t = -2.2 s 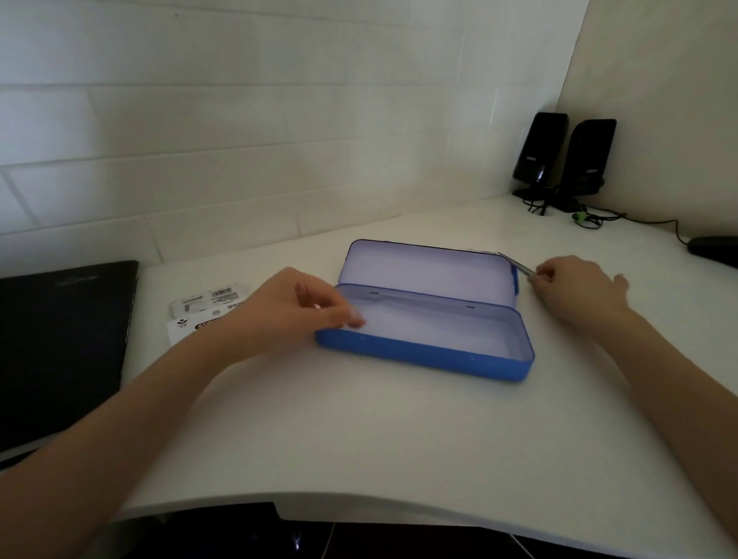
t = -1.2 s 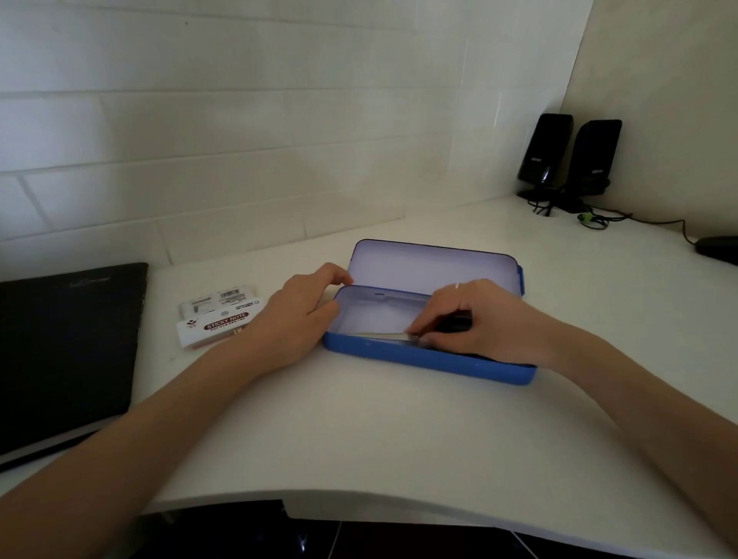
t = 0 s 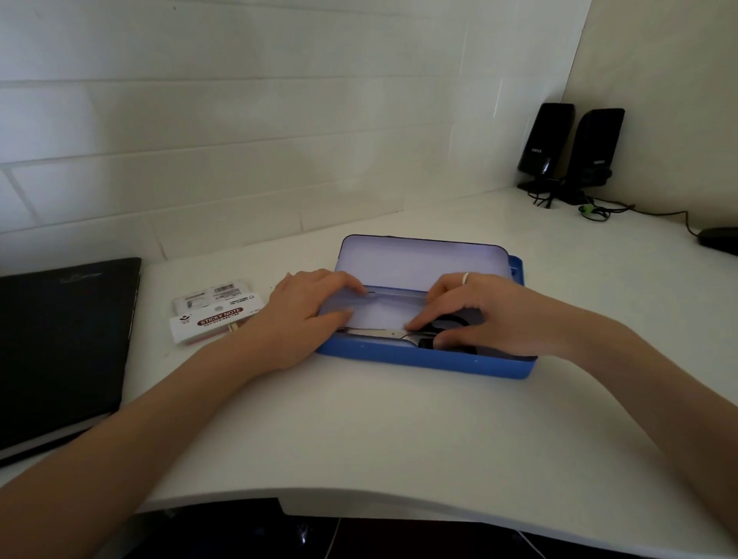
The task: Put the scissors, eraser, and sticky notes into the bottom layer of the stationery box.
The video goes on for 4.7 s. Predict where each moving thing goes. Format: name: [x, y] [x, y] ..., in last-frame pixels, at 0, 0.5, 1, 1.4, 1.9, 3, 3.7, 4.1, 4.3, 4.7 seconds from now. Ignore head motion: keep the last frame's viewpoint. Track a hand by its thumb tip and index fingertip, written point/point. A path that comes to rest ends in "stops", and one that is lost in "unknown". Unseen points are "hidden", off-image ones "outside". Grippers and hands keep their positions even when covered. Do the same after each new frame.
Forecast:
blue tin stationery box: [424, 309] [422, 314] [424, 313] [415, 316] [418, 319] [401, 316] [395, 348] stops
black-handled scissors: [409, 337] [394, 398] stops
white 2B eraser: hidden [490, 248] [490, 248] [490, 248] [486, 244] [499, 387] stops
small red-brown eraser in clear wrap: hidden hidden hidden hidden hidden hidden hidden [250, 325] [250, 325] [268, 282]
left hand: [348, 306]/[368, 293] [310, 275]/[323, 271] [327, 297]/[343, 270] [326, 302]/[345, 287] [325, 301]/[341, 284] [315, 299]/[329, 269] [299, 328]/[306, 321] [263, 302]/[279, 280] [265, 353]/[288, 299] [283, 292]/[295, 274]
right hand: [429, 339]/[404, 323] [424, 312]/[416, 311] [534, 246]/[523, 224] [503, 247]/[490, 239] [477, 241]/[473, 242] [477, 302]/[478, 311] [469, 240]/[454, 236] [482, 229]/[461, 237] [476, 235]/[455, 247] [475, 231]/[457, 241]

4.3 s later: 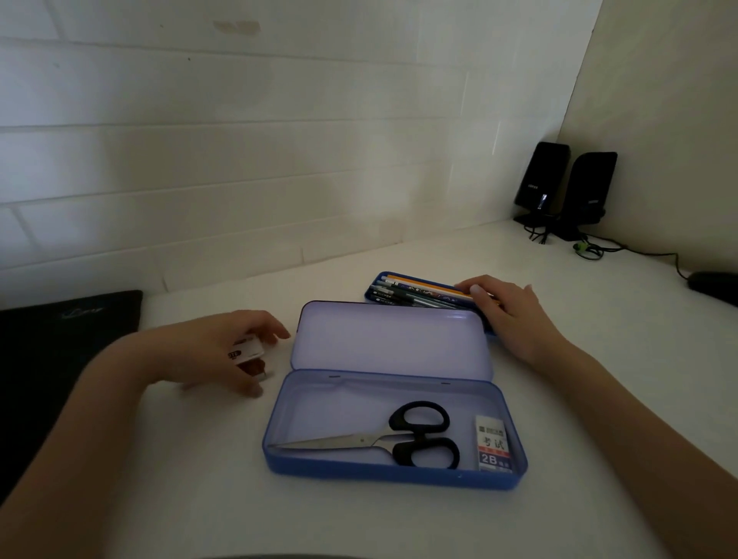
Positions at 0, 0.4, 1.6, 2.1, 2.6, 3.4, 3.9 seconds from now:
small red-brown eraser in clear wrap: [253, 369] [270, 326] [462, 360] [484, 399] [479, 399] [497, 403] [491, 411]
left hand: [265, 399]/[289, 341] [284, 334]/[297, 318] [455, 368]/[459, 359] [481, 413]/[482, 411] [491, 446]/[509, 394] [455, 405]/[465, 398] [501, 433]/[506, 421]
right hand: [475, 281]/[454, 289] [474, 277]/[456, 284] [460, 348]/[470, 350] [457, 336]/[459, 342] stops

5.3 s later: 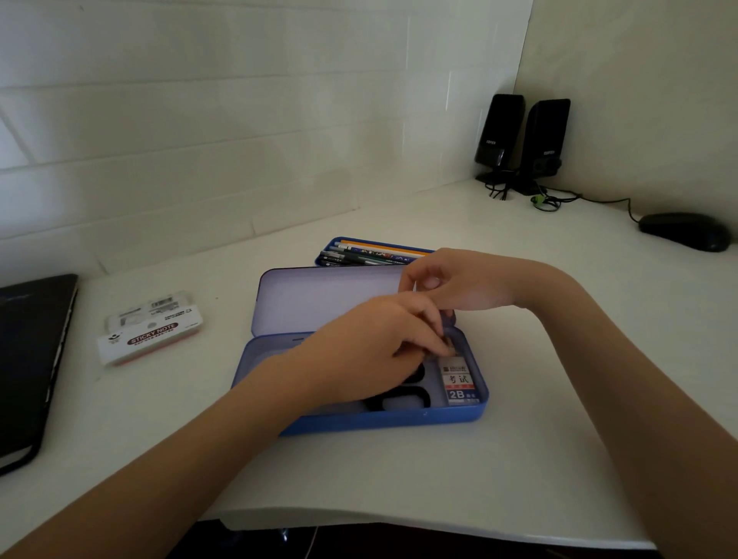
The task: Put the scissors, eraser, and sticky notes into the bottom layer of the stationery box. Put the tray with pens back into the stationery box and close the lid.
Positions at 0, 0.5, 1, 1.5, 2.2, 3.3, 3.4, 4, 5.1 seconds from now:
blue tin stationery box: [359, 349] [359, 349] [359, 349] [359, 349] [359, 349] [359, 349] [362, 347] [344, 344] [319, 301]
black-handled scissors: [378, 396] [378, 396] [378, 396] [364, 393] [365, 390] [365, 390] [365, 390] [365, 390] hidden
small red-brown eraser in clear wrap: [445, 345] [442, 347] [421, 357] [421, 357] [421, 357] [421, 357] [421, 357] [421, 357] hidden
white sticky note pack: [150, 328] [150, 328] [158, 318] [165, 309] [306, 370] [282, 383] [282, 383] [282, 383] hidden
blue tray with pens and pencils: [382, 256] [382, 256] [382, 256] [382, 256] [382, 256] [392, 259] [392, 255] [430, 243] [315, 320]
left hand: [416, 346]/[454, 354] [409, 327]/[431, 332] [209, 292]/[222, 270] [218, 326]/[184, 276] [350, 422]/[359, 329] [278, 290]/[267, 270] [285, 281]/[270, 260] [256, 270]/[267, 276] [232, 252]/[248, 252]
right hand: [409, 303]/[401, 310] [403, 305]/[402, 311] [398, 294]/[400, 286] [360, 377]/[368, 370] [366, 321]/[380, 331] [435, 289]/[421, 247] [434, 302]/[424, 241] [437, 263]/[456, 217] [358, 345]/[332, 268]

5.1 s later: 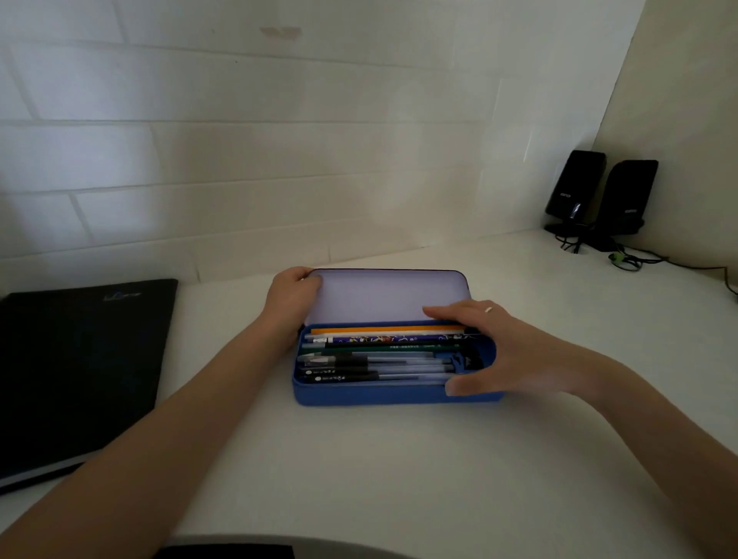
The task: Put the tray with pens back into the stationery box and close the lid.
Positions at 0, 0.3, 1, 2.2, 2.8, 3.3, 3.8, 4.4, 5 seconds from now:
blue tin stationery box: [398, 334] [431, 348] stops
blue tray with pens and pencils: [400, 354] [399, 357] [443, 357] [434, 359] stops
left hand: [317, 276]/[330, 277] [348, 267]/[359, 254] [416, 382]/[431, 321] [350, 344]/[350, 335] [342, 344]/[342, 339] [342, 359]/[340, 350] [343, 350]/[337, 349] [345, 354]/[339, 351] [359, 358]/[350, 342]
right hand: [442, 386]/[419, 304] [429, 397]/[416, 316] [457, 362]/[450, 334] [472, 366]/[475, 355] [462, 362]/[467, 358] [467, 367]/[467, 363] [468, 392]/[469, 384] [466, 367]/[463, 374] [475, 372]/[483, 367]

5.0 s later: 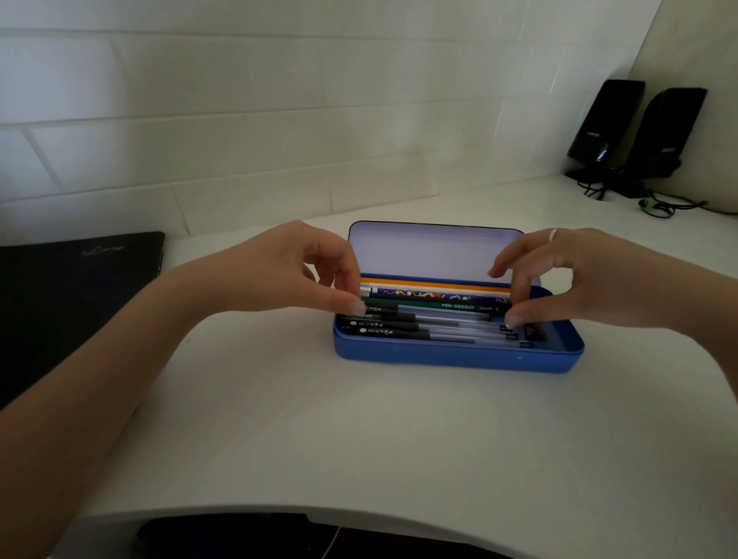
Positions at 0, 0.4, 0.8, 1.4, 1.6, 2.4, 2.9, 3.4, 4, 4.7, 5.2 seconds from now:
blue tin stationery box: [454, 301] [454, 301] [454, 301] [454, 301] [454, 301] [455, 294] [458, 322] [450, 324] [459, 329] [275, 250] [244, 231]
left hand: [373, 314]/[360, 296] [362, 343]/[358, 302] [356, 326]/[353, 304] [362, 288]/[357, 294] [343, 261]/[341, 263] [346, 298]/[349, 289] [329, 298]/[343, 290] [384, 301]/[399, 260] [431, 371]/[441, 283] [258, 277]/[274, 221] [225, 263]/[232, 209]
right hand: [504, 327]/[511, 322] [509, 344]/[513, 338] [510, 335]/[519, 330] [485, 304]/[501, 292] [513, 266]/[531, 263] [558, 187]/[525, 198] [475, 258]/[476, 279] [456, 283]/[450, 266] [512, 339]/[497, 272] [319, 251]/[323, 222] [280, 230]/[275, 208]

